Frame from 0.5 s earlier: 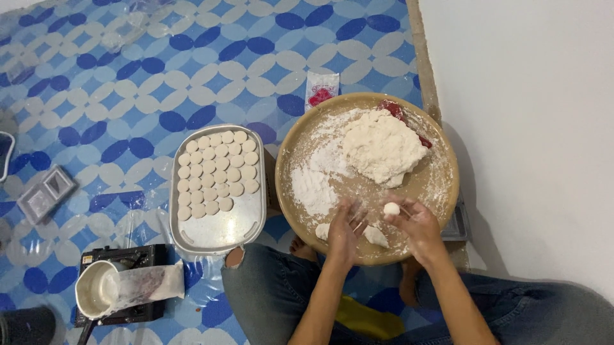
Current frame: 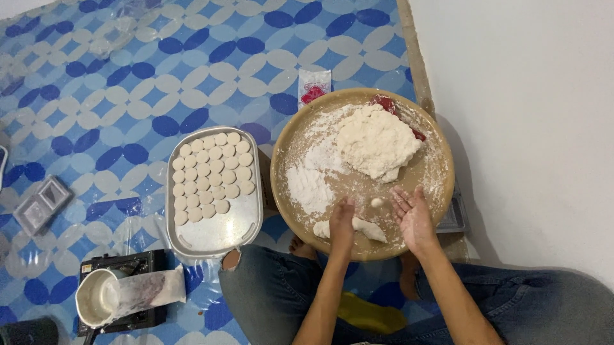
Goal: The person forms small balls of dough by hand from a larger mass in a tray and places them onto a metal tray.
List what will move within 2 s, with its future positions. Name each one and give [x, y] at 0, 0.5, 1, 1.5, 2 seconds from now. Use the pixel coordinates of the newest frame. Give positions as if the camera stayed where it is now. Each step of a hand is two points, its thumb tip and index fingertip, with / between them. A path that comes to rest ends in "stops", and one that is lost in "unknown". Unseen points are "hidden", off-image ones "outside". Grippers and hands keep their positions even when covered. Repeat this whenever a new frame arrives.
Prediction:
left hand: [355, 205]/[349, 198] [394, 221]/[374, 195] [382, 229]/[380, 211] [388, 227]/[364, 204] [362, 204]/[355, 182]
right hand: [422, 184]/[396, 187] [430, 187]/[404, 184] [387, 210]/[388, 197] [389, 211]/[391, 198] [367, 220]/[366, 205]

